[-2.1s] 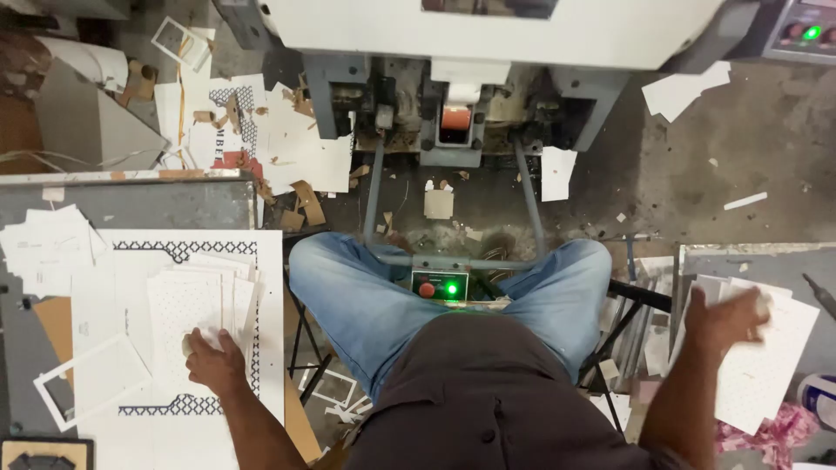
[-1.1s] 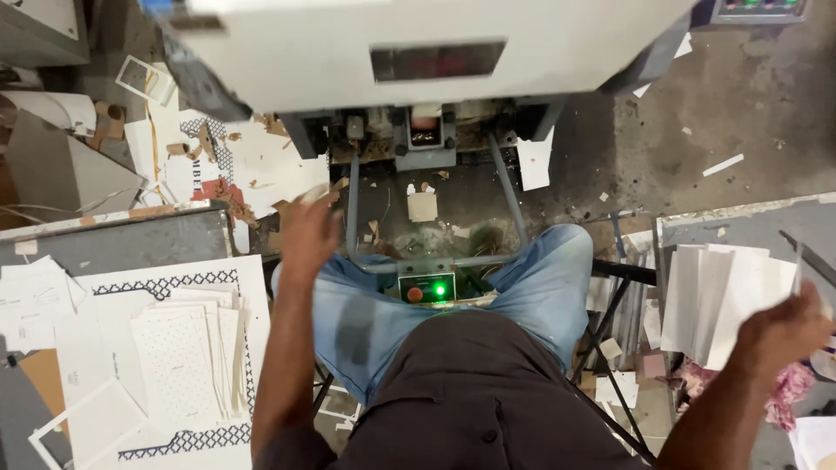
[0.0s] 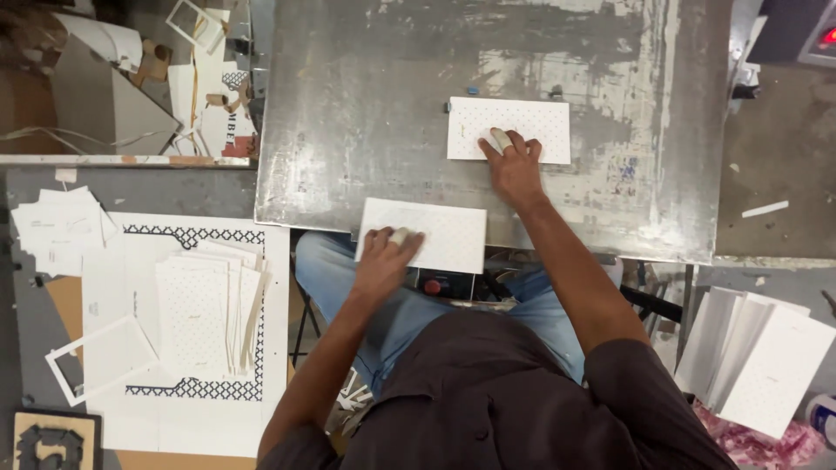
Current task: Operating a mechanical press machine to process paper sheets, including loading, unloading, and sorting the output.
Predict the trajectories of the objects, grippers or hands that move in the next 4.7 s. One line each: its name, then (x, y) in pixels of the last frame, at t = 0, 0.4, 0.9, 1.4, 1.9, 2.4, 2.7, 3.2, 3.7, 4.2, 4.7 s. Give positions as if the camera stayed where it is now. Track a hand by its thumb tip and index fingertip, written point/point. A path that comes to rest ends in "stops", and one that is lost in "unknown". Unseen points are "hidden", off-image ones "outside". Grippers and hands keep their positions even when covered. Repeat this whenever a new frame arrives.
white dotted paper card: (422, 235) (278, 233) (183, 317) (188, 316) (188, 316) (188, 316) (188, 316) (188, 316) (188, 316) (188, 316) hidden
white dotted paper card: (508, 131) (504, 128) (509, 57) hidden hidden hidden (526, 7) (499, 152) (451, 216) (288, 216) (182, 320)
white dotted paper card: (779, 372) (779, 372) (779, 372) (779, 372) (768, 360) (829, 319) (782, 216) (555, 133) (506, 128) (498, 126) hidden
left hand: (398, 255)/(420, 234) (263, 269)/(272, 242) (221, 333)/(197, 324) (225, 312)/(199, 308) (239, 279)/(215, 266) (343, 194)/(340, 167) (489, 133)/(503, 114) (493, 231)/(491, 183) (435, 245)/(445, 230) (276, 237)/(279, 227) (200, 328)/(197, 328)
right hand: (497, 160)/(482, 141) (480, 163)/(480, 131) (523, 104)/(535, 71) (702, 308)/(778, 318) (726, 373)/(726, 389) (820, 355)/(783, 372) (773, 260)/(767, 245) (562, 163)/(551, 144) (520, 162)/(501, 141) (503, 157)/(499, 121) unknown

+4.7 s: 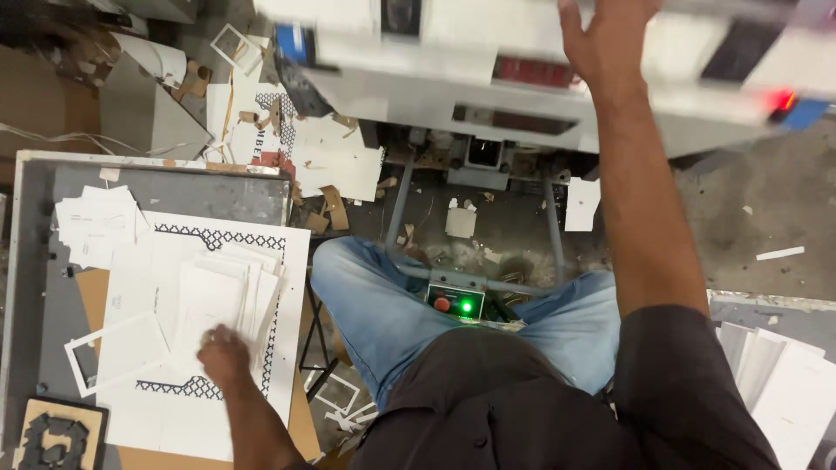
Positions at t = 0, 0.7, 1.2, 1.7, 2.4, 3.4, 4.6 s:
white dotted paper card: hidden hidden hidden (548, 109) (472, 241) (221, 311) (215, 312)
white dotted paper card: (794, 405) (798, 408) (795, 401) (823, 338) (539, 160) (546, 49) hidden
left hand: (221, 330)/(219, 330) (258, 298)/(243, 289) (307, 240)/(300, 224) (508, 177)/(518, 144) (442, 262)/(465, 242) (216, 331)/(200, 321) (289, 256)/(272, 238)

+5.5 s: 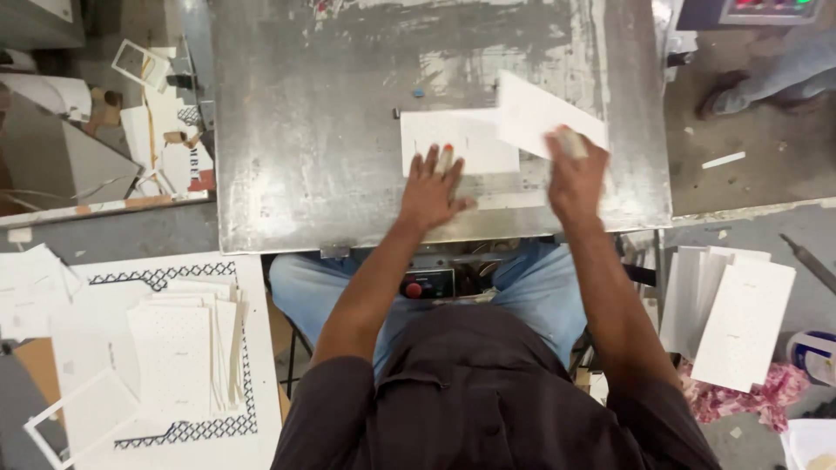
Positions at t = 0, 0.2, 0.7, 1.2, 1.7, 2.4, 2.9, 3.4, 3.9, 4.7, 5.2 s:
white dotted paper card: (460, 142) (442, 203) (334, 242) (142, 337) (170, 360) (170, 360) (170, 360) (170, 360) (170, 360) hidden hidden
white dotted paper card: (551, 120) (482, 139) (457, 126) (452, 113) hidden hidden hidden (448, 109) (417, 232) (166, 348) (165, 359)
white dotted paper card: (742, 326) (742, 326) (742, 326) (742, 326) (742, 326) (744, 323) (795, 263) (548, 111) (464, 126) (456, 121) hidden
left hand: (471, 201)/(460, 158) (447, 250)/(445, 211) (324, 268)/(340, 246) (171, 364)/(159, 354) (212, 360)/(183, 363) (228, 291)/(205, 280) (345, 204)/(342, 181) (464, 159)/(454, 119) (406, 259)/(420, 236) (197, 357)/(179, 351) (225, 353)/(195, 352)
right hand: (559, 155)/(545, 137) (493, 165)/(475, 146) (470, 156)/(454, 139) (443, 136)/(452, 102) (615, 155)/(625, 140) (720, 327)/(713, 340) (789, 288)/(783, 286) (565, 145)/(551, 126) (479, 157)/(458, 141) (443, 138)/(453, 109) (599, 118)/(621, 89)

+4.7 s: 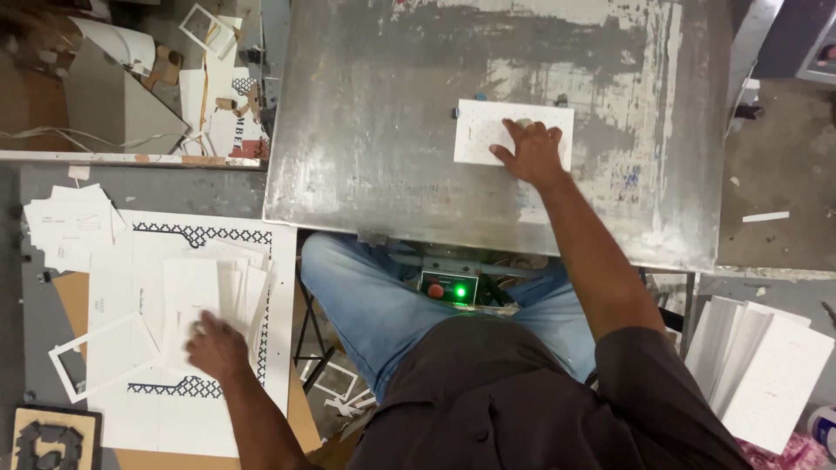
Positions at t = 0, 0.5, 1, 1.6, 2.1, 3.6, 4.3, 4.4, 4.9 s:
white dotted paper card: (513, 134) hidden hidden hidden (535, 44) (185, 292) (196, 321) stops
white dotted paper card: (779, 384) (779, 384) (773, 378) (768, 380) (816, 365) (508, 133) hidden hidden hidden
left hand: (217, 323)/(201, 314) (242, 324)/(214, 317) (239, 299)/(213, 293) (278, 254)/(258, 235) (465, 176)/(471, 144) (178, 315)/(175, 301) (225, 319)/(197, 315) (226, 312)/(200, 307) (261, 269)/(243, 255)
right hand: (493, 149)/(508, 122) (661, 155)/(690, 129) (714, 371)/(756, 382) (715, 377)/(732, 391) (781, 366)/(781, 372) (495, 160)/(505, 124) (686, 274)/(735, 265) (699, 319)/(771, 329) (715, 381)/(724, 390)

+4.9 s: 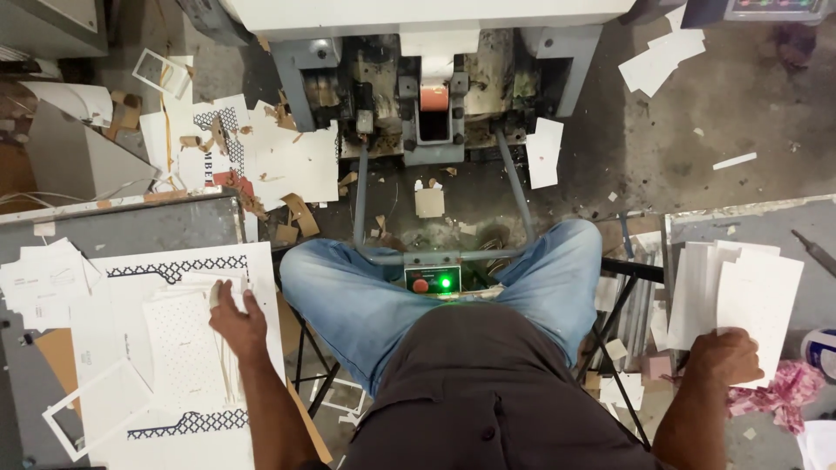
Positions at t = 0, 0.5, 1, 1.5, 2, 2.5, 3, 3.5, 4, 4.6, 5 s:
white dotted paper card: hidden hidden (467, 121) (423, 232) (252, 249) (179, 357) (191, 349) stops
white dotted paper card: (756, 322) (805, 315) (587, 134) (473, 127) (468, 127) (466, 59) hidden hidden hidden (482, 128) (422, 224)
white dotted paper card: hidden (758, 326) (758, 326) (758, 326) (758, 326) (758, 326) (758, 326) (773, 324) (804, 323) (614, 139) (482, 131)
left hand: (248, 293)/(227, 281) (366, 204)/(364, 180) (484, 168)/(473, 128) (415, 259)/(429, 236) (248, 291)/(257, 268) (221, 364)/(198, 361) (218, 347)/(187, 350) (250, 288)/(227, 274) (331, 222)/(325, 199) (490, 182)/(475, 143) (403, 254)/(418, 232)
right hand: (713, 336)/(724, 344) (802, 331)/(788, 356) (611, 168)/(599, 149) (495, 160)/(476, 142) (471, 162)/(474, 130) (491, 101)/(498, 62) (691, 257)/(748, 251) (734, 334)/(732, 352) (778, 339)/(770, 367) (623, 184)/(610, 164) (495, 159)/(476, 144)

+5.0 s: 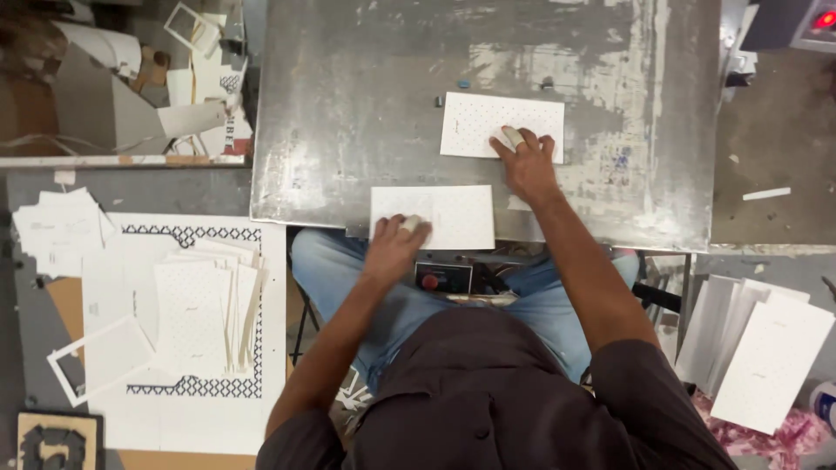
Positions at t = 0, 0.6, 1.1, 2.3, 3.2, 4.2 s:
white dotted paper card: (432, 217) (167, 284) (182, 310) (181, 322) (181, 322) hidden
white dotted paper card: (503, 128) (498, 118) (512, 26) hidden (494, 133) (170, 288)
white dotted paper card: (768, 366) (768, 366) (768, 366) (775, 341) (610, 137) (484, 124)
left hand: (408, 244)/(426, 224) (172, 309)/(170, 296) (221, 319)/(194, 316) (269, 249)/(258, 230) (504, 195)/(492, 151) (175, 308)/(175, 298)
right hand: (512, 158)/(494, 140) (487, 148)/(495, 113) (626, 118)/(638, 90) (768, 369)/(745, 369) (611, 160)/(602, 148) (479, 155)/(484, 124)

